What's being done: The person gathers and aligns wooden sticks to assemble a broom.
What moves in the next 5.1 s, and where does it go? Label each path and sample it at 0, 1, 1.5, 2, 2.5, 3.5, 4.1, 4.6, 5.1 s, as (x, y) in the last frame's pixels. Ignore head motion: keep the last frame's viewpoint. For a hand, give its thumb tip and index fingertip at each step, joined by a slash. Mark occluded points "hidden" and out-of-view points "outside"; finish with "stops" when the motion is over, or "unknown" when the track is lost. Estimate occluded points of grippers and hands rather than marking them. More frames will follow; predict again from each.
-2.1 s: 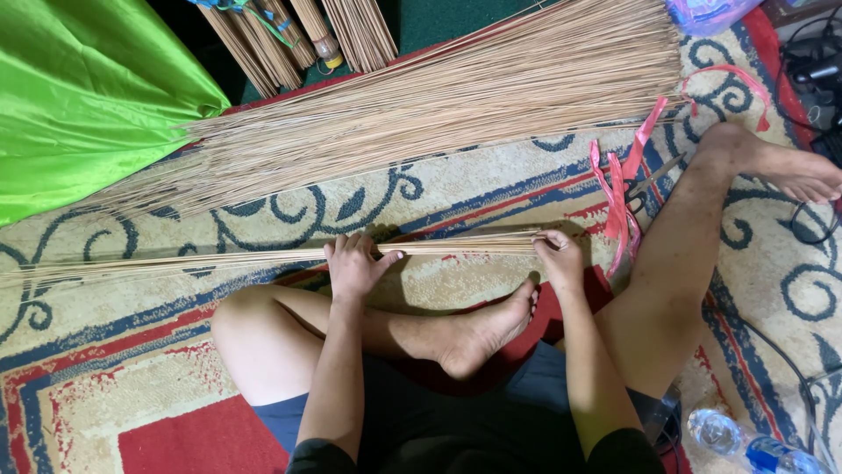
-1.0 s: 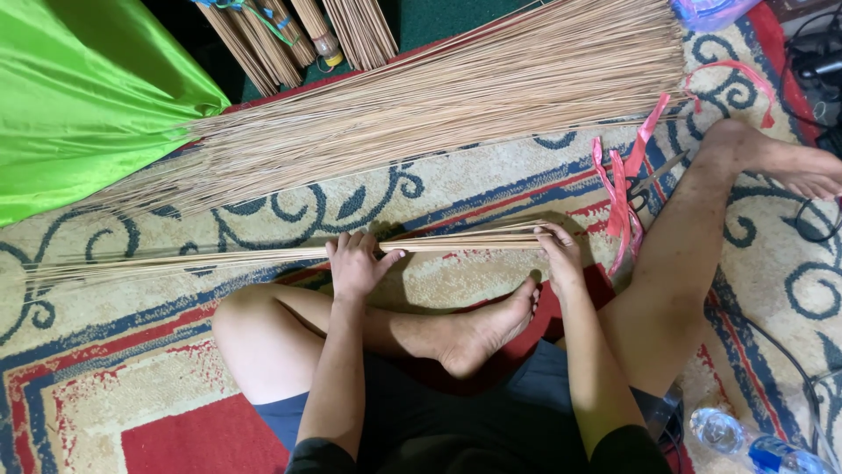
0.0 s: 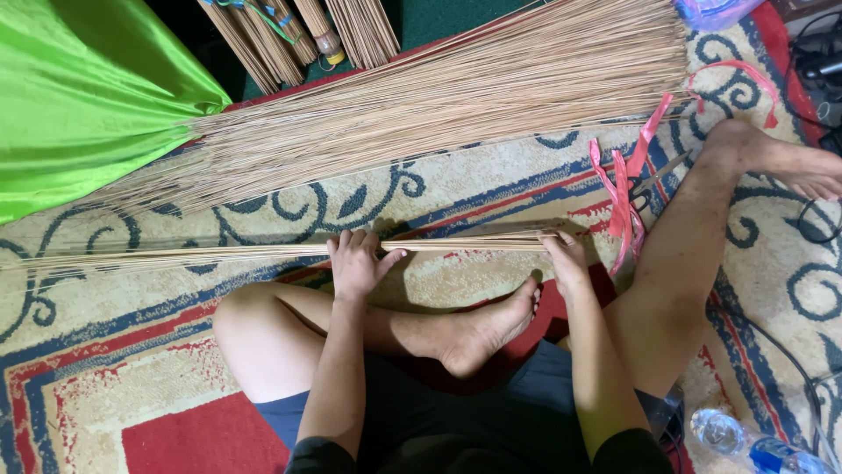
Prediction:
small bundle of thin wooden sticks: (329, 249) (330, 249) (331, 249) (332, 248) (319, 239) (320, 254) (321, 256) (310, 243) (338, 246)
left hand: (408, 254)/(374, 252) (407, 254)/(374, 252) (405, 252)/(374, 250) (409, 256)/(375, 252) (399, 250)/(363, 250) (381, 246)/(364, 251) (379, 247)/(369, 252) (365, 234)/(364, 237) (414, 248)/(395, 242)
right hand: (537, 236)/(542, 232) (541, 233)/(546, 225) (556, 229)/(558, 221) (578, 225)/(525, 218) (515, 271)/(519, 259) (507, 260)/(513, 229) (549, 217)/(516, 221) (477, 238)/(484, 224) (494, 242)/(501, 220)

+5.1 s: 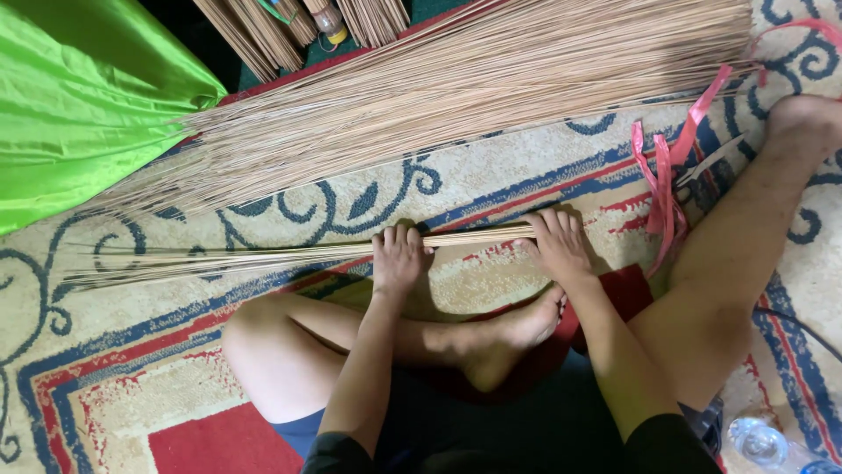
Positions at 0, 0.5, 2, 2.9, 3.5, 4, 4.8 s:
single thin wooden stick: hidden hidden (338, 238) (359, 283) (392, 265) (439, 274) (497, 272)
left hand: (430, 250)/(410, 243) (418, 217)/(398, 186) (340, 246)/(331, 255) (422, 281)/(398, 268) (395, 274)/(377, 271) (402, 280)/(388, 274) (393, 278)/(378, 281)
right hand: (518, 243)/(526, 218) (515, 207)/(518, 184) (552, 224)/(542, 209) (493, 284)/(491, 278) (513, 267)/(521, 259) (506, 274)/(509, 266) (515, 272)/(519, 261)

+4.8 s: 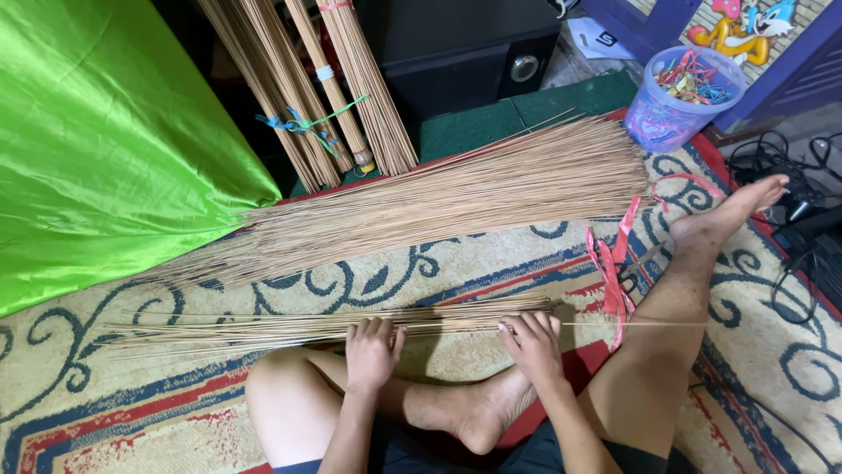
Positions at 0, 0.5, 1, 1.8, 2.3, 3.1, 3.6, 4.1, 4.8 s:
single thin wooden stick: (487, 325) (492, 328) (491, 329) (478, 326) (434, 329) (407, 322) (407, 321) (426, 326) (463, 322)
right hand: (501, 327)/(504, 319) (507, 330)/(507, 322) (498, 331)/(496, 327) (510, 328)/(507, 322) (508, 331)/(505, 326) (514, 327)/(518, 328) (523, 327)/(524, 321) (517, 330)/(520, 328) (515, 327)/(515, 322)

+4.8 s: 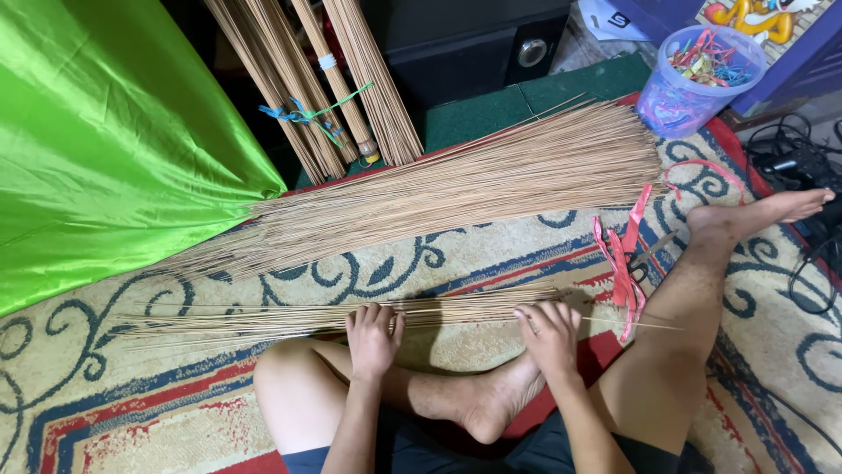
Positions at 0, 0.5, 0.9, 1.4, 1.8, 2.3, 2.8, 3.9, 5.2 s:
single thin wooden stick: (467, 311) (510, 309) (512, 306) (430, 304) (387, 300) (381, 289) hidden hidden hidden
left hand: (402, 317)/(392, 318) (400, 315)/(393, 321) (387, 311)/(381, 318) (365, 305)/(358, 311) (383, 303)/(375, 308) (385, 292)/(379, 293) (397, 308)/(391, 301) (417, 318)/(412, 306) (412, 319)/(405, 313)
right hand: (519, 316)/(519, 311) (526, 313)/(526, 311) (526, 308)/(530, 306) (531, 305)/(536, 301) (514, 309)/(514, 304) (519, 287)/(516, 283) (505, 301)/(494, 289) (484, 324)/(488, 299) (484, 325)/(488, 313)

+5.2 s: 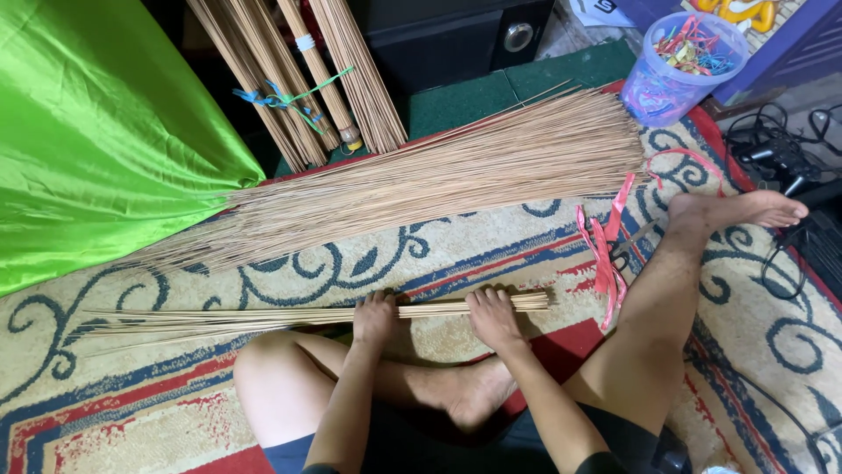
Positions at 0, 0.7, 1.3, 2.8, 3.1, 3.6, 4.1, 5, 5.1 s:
small bundle of thin wooden sticks: (331, 315) (307, 300) (307, 300) (331, 298) (322, 295) (320, 304) (314, 302) (327, 308) (326, 310)
left hand: (397, 310)/(390, 304) (366, 293)/(360, 291) (366, 292)/(358, 291) (381, 295)/(376, 298) (370, 299)/(366, 295) (364, 300)/(359, 295) (368, 296)/(364, 297) (378, 299)/(375, 300) (383, 308)/(380, 303)
right hand: (469, 315)/(473, 304) (479, 295)/(489, 290) (485, 300)/(485, 284) (556, 278)/(526, 270) (512, 291)/(500, 291) (511, 291)/(506, 289) (520, 289)/(516, 287) (542, 278)/(530, 280) (548, 282)/(538, 305)

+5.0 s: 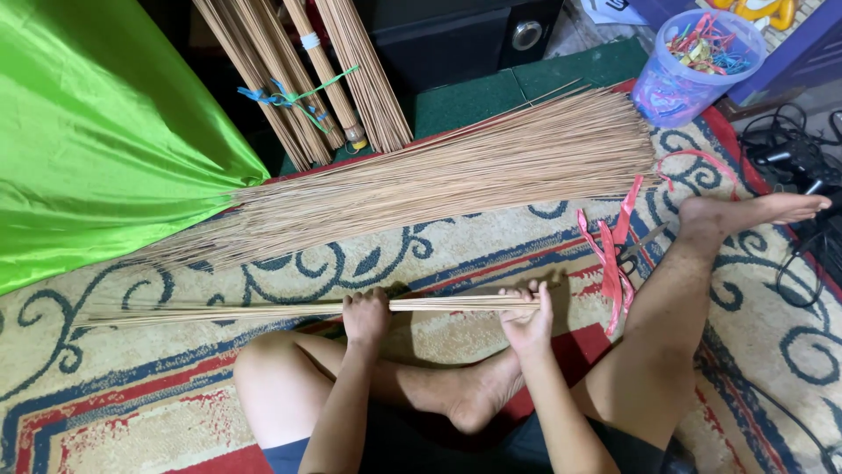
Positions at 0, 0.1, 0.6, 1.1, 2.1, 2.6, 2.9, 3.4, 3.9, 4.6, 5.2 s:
small bundle of thin wooden sticks: (329, 308) (328, 310) (333, 313) (335, 313) (321, 323) (328, 323) (333, 312) (332, 309) (331, 325) (329, 311) (326, 312)
left hand: (381, 300)/(378, 301) (386, 308)/(383, 304) (404, 327)/(392, 291) (391, 310)/(387, 312) (372, 316)/(373, 321) (381, 317)/(381, 321) (383, 297)/(376, 299) (378, 293)/(370, 300) (390, 326)/(394, 309) (377, 311)/(375, 300) (384, 303)/(380, 296)
right hand: (548, 282)/(535, 283) (553, 286)/(542, 309) (565, 303)/(563, 321) (573, 292)/(561, 306) (557, 289)/(541, 283) (564, 292)/(544, 286) (568, 286)/(550, 278) (575, 291)/(549, 278) (561, 289)/(557, 315) (553, 279)/(539, 263) (530, 284)/(537, 268)

